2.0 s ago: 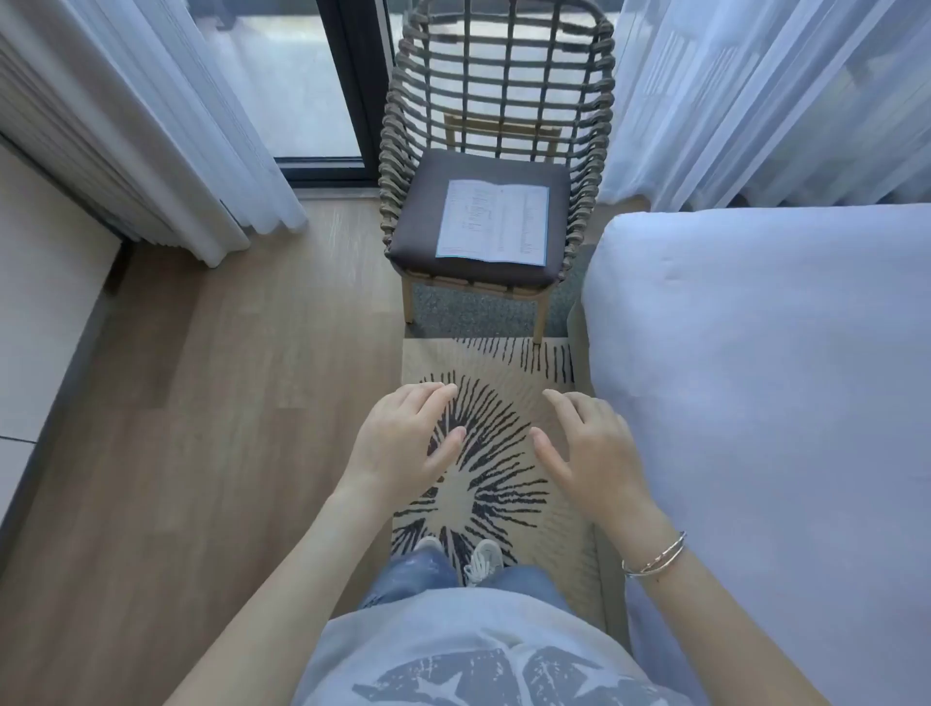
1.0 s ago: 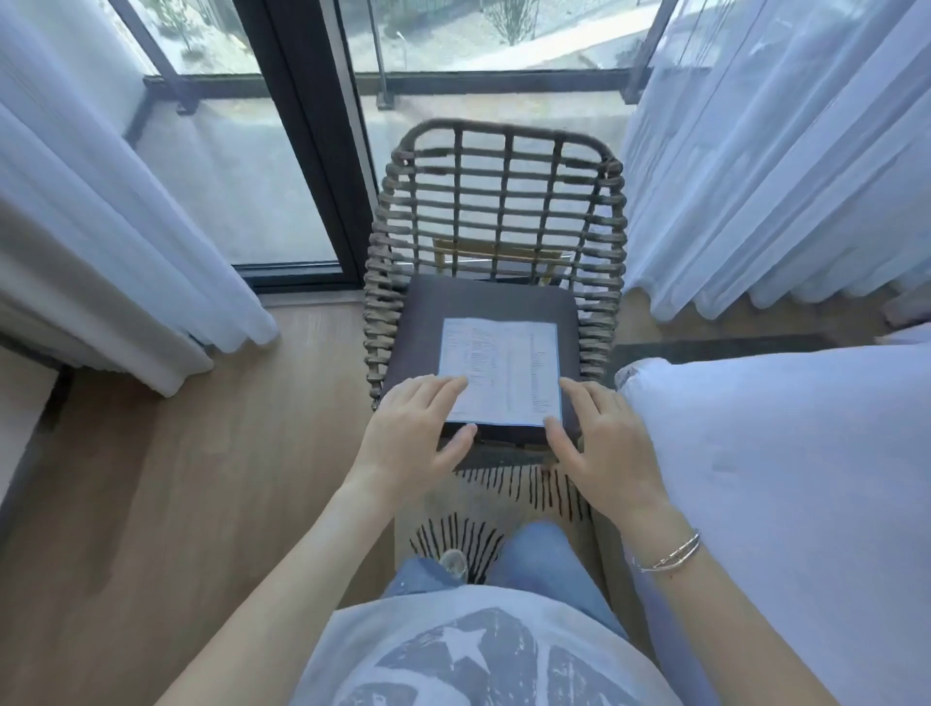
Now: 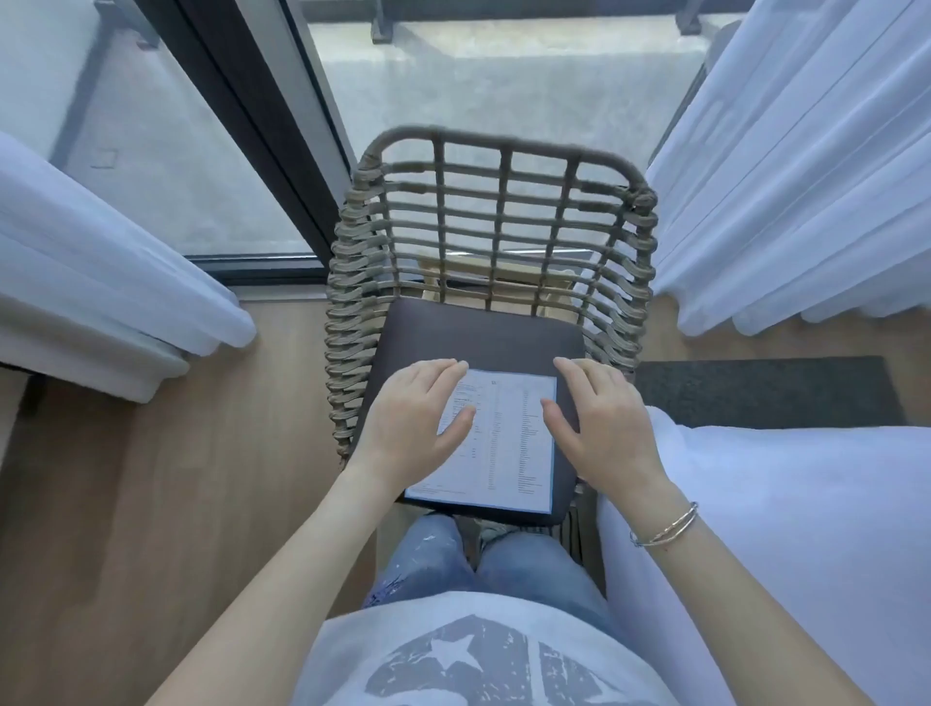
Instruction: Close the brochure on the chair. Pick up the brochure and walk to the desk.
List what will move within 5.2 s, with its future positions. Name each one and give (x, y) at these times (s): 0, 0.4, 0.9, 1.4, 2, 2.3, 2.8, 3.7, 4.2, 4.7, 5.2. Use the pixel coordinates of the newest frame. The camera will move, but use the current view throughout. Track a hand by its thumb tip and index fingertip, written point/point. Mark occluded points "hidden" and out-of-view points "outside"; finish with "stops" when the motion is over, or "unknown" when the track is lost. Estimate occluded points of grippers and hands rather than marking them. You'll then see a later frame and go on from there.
white brochure with blue border: (490, 440) (490, 440) (485, 436) (484, 436) (476, 407) (477, 406) (475, 407) (475, 403) (505, 408) (515, 400) (510, 411)
left hand: (464, 407)/(457, 370) (464, 400)/(460, 373) (478, 435)/(475, 407) (476, 436)/(474, 410) (468, 408)/(467, 383) (468, 404)/(465, 379) (440, 418)/(416, 387) (435, 409)/(432, 377) (498, 415)/(508, 382) (537, 409)/(535, 382) (505, 421)/(503, 397)
right hand: (555, 400)/(567, 367) (525, 403)/(536, 380) (499, 436)/(502, 411) (499, 437)/(502, 413) (491, 409)/(495, 386) (507, 414)/(515, 388) (526, 433)/(542, 409) (526, 432)/(543, 407) (526, 434)/(543, 408) (550, 413)/(557, 393) (522, 423)/(528, 401)

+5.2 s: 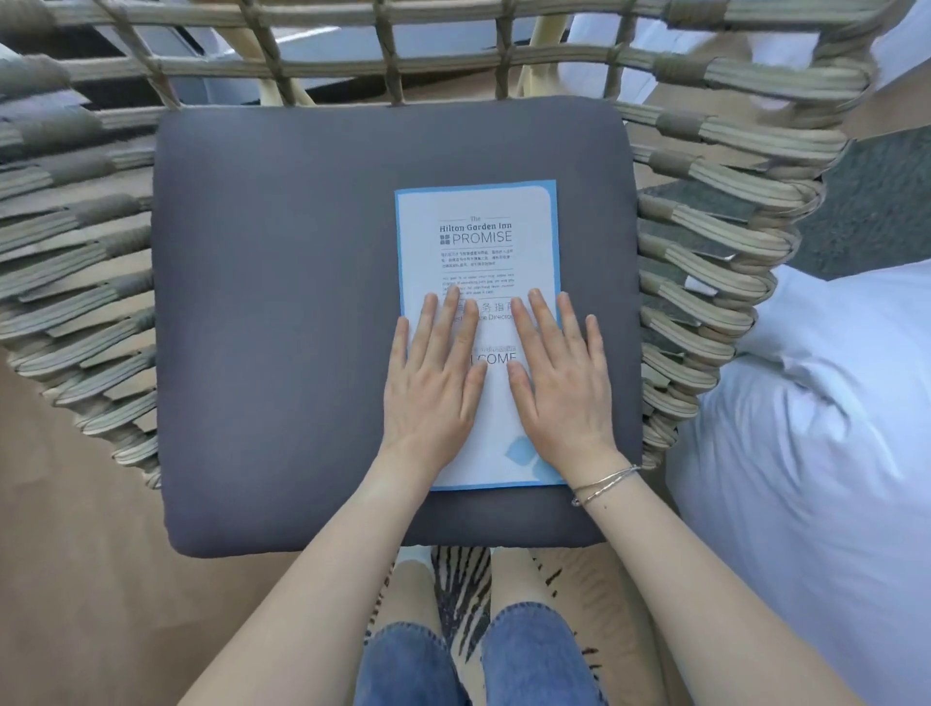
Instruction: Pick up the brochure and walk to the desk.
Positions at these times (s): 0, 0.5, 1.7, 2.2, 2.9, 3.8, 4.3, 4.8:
left hand: (476, 358)/(464, 304) (468, 345)/(462, 297) (427, 257)/(417, 203) (472, 407)/(467, 352) (432, 420)/(427, 363) (437, 354)/(407, 294) (424, 355)/(412, 282) unknown
right hand: (515, 356)/(522, 302) (515, 343)/(520, 288) (508, 247)/(519, 187) (485, 389)/(490, 331) (508, 403)/(523, 344) (518, 341)/(546, 279) (560, 340)/(583, 262) unknown

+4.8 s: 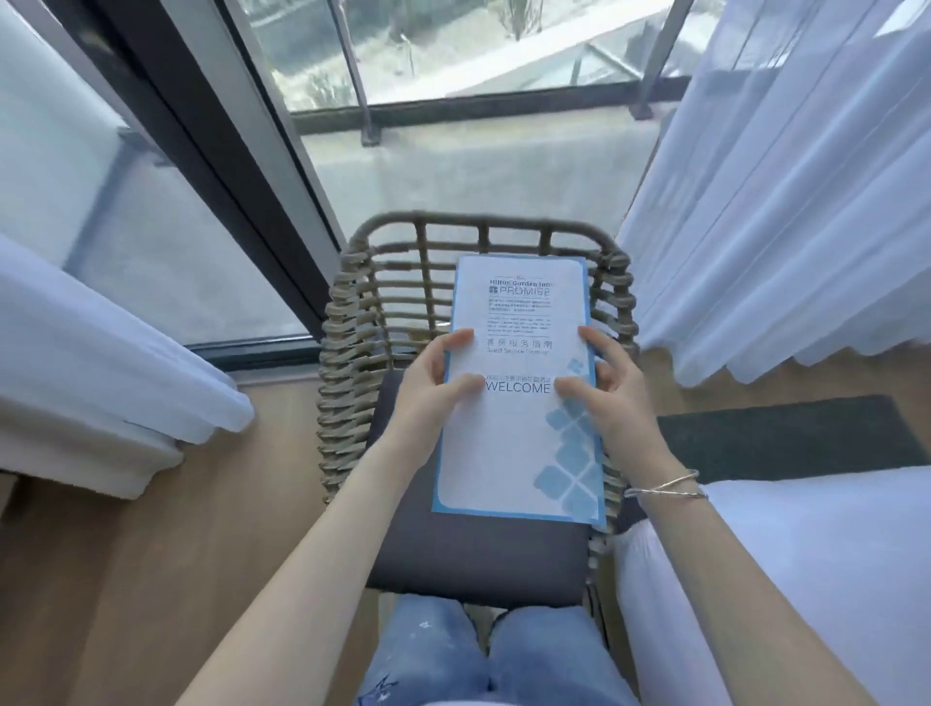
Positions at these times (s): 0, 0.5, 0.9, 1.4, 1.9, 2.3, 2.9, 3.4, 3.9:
white brochure with blue border: (519, 383) (469, 278) (252, 297) outside outside hidden hidden hidden hidden
left hand: (482, 383)/(476, 339) (411, 279)/(385, 201) (166, 311)/(92, 221) outside unknown
right hand: (557, 383)/(576, 330) (517, 282)/(546, 184) (314, 286)/(306, 164) outside outside unknown

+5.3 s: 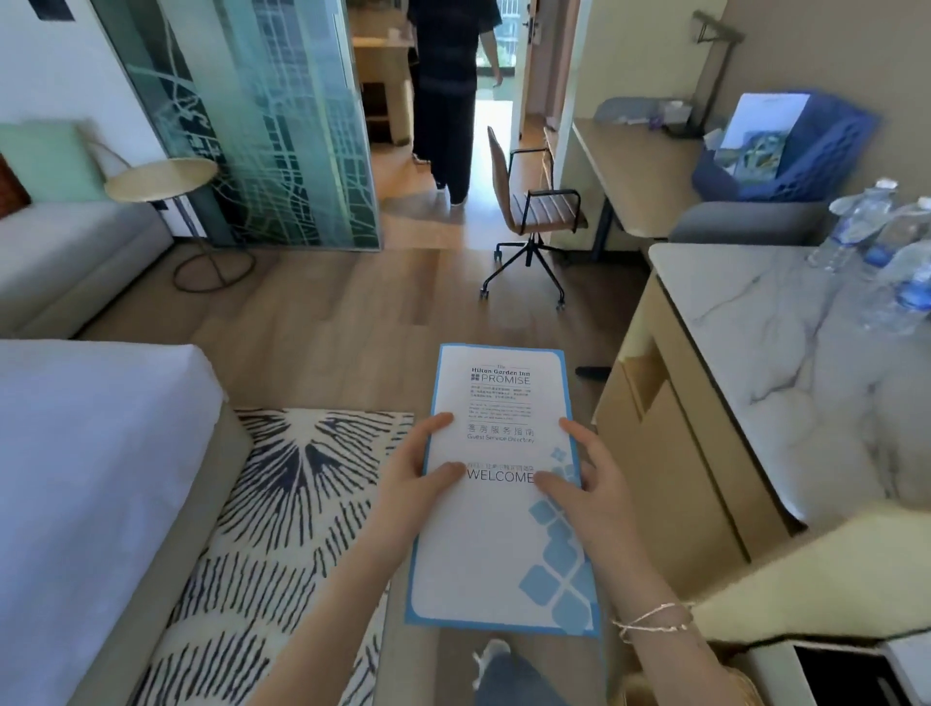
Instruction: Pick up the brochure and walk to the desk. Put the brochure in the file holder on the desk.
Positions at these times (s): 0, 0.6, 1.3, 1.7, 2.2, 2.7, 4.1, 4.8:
white brochure with blue border: (502, 479) (499, 234) (541, 138) (585, 108) (624, 103) (654, 118) (756, 114) (765, 133)
left hand: (461, 466)/(453, 419) (476, 232)/(473, 208) (528, 134)/(528, 121) (574, 104)/(578, 88) (618, 99)/(631, 84) (652, 114)/(667, 100) (737, 114)/(755, 95) (736, 146)/(756, 121)
right hand: (535, 477)/(555, 425) (516, 233)/(529, 210) (553, 137)/(566, 123) (597, 114)/(611, 97) (631, 113)/(649, 97) (658, 124)/(677, 115) (748, 132)/(783, 113) (765, 155)/(788, 129)

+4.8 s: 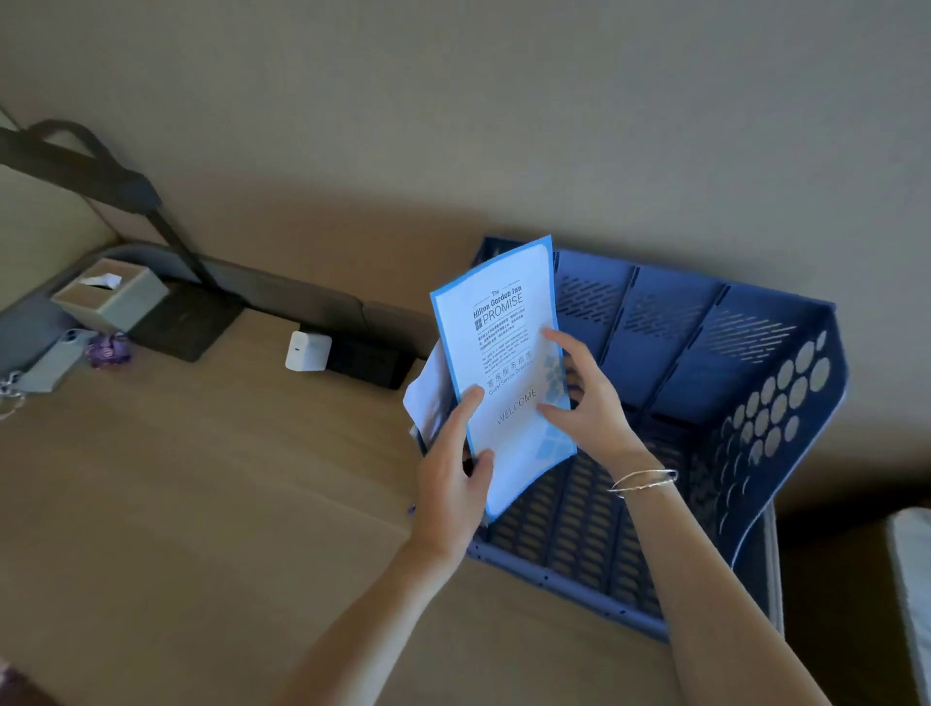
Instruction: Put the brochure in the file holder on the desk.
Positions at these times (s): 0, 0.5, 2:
white brochure with blue border: (508, 378) (494, 394) (481, 396)
left hand: (483, 452)/(480, 389) (484, 469)/(484, 414) (486, 474)/(478, 420)
right hand: (545, 411)/(541, 338) (526, 422)/(522, 355) (520, 423)/(519, 357)

